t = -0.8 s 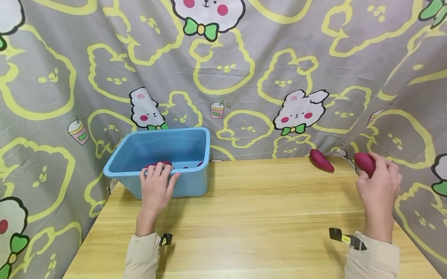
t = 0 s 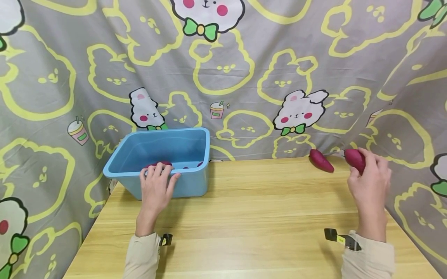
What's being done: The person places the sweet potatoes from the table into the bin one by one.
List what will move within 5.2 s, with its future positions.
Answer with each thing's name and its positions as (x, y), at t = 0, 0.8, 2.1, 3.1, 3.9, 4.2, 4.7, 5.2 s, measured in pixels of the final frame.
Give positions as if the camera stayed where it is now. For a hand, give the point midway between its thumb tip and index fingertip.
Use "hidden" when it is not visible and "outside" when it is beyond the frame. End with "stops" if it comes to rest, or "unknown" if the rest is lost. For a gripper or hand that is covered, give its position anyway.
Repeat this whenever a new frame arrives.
purple sweet potato: (355, 160) (341, 157) (315, 156) (300, 157) (287, 160) (283, 161) (276, 162) (269, 164)
right hand: (362, 158) (347, 156) (319, 155) (302, 157) (289, 161) (285, 162) (278, 163) (271, 165)

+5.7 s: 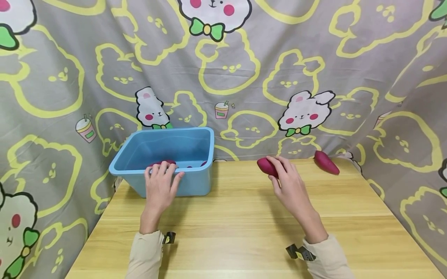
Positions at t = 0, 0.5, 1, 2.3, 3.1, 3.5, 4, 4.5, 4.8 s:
purple sweet potato: (268, 167) (260, 169) (253, 167) (231, 160) (218, 153) (212, 151) (204, 149) (198, 148) (193, 148)
right hand: (269, 168) (261, 170) (254, 168) (232, 161) (220, 154) (215, 151) (206, 150) (200, 149) (196, 148)

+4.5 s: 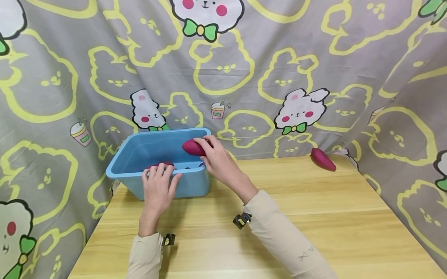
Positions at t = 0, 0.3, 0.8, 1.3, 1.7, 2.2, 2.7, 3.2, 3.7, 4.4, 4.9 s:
purple sweet potato: (194, 148) (189, 149) (185, 151) (187, 158) (185, 160) (186, 167) stops
right hand: (197, 149) (192, 149) (188, 151) (187, 155) (184, 155) (186, 155) (200, 156) (216, 152) (234, 151) (255, 152) (271, 153)

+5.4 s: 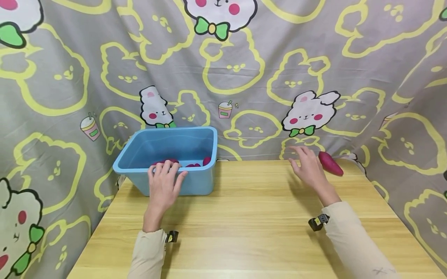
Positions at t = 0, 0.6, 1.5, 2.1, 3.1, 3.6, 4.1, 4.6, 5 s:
purple sweet potato: (330, 164) (330, 164) (330, 164) (327, 159) (327, 161) (327, 160) (329, 160) (328, 156) (329, 154)
right hand: (292, 154) (305, 153) (318, 155) (324, 158) (328, 162) (328, 159) (330, 158) (330, 154) (332, 151)

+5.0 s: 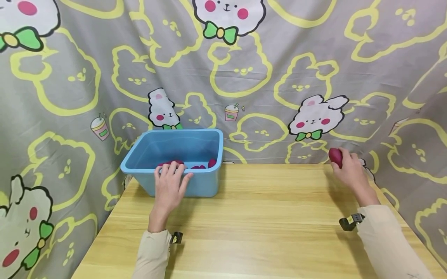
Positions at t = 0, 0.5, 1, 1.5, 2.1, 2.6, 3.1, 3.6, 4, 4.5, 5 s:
purple sweet potato: (337, 158) (338, 155) (338, 151) (338, 152) (335, 153) (325, 152) (317, 155) (311, 156) (302, 156) (294, 157) (282, 158)
right hand: (339, 156) (341, 153) (341, 149) (341, 149) (337, 149) (328, 148) (319, 152) (312, 155) (303, 155) (294, 156) (282, 157)

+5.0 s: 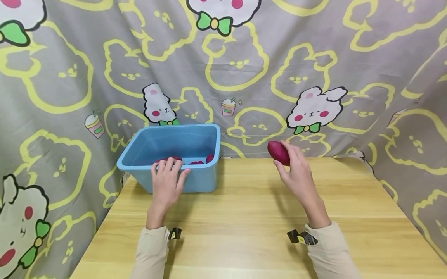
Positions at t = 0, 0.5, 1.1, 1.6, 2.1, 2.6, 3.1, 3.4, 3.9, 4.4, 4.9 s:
purple sweet potato: (279, 153) (274, 152) (257, 149) (247, 148) (235, 146) (224, 145) (214, 143) (209, 142) (199, 145) (196, 148) (194, 149)
right hand: (279, 152) (274, 152) (257, 150) (246, 148) (235, 146) (223, 144) (214, 142) (209, 143) (200, 146) (196, 149) (194, 150)

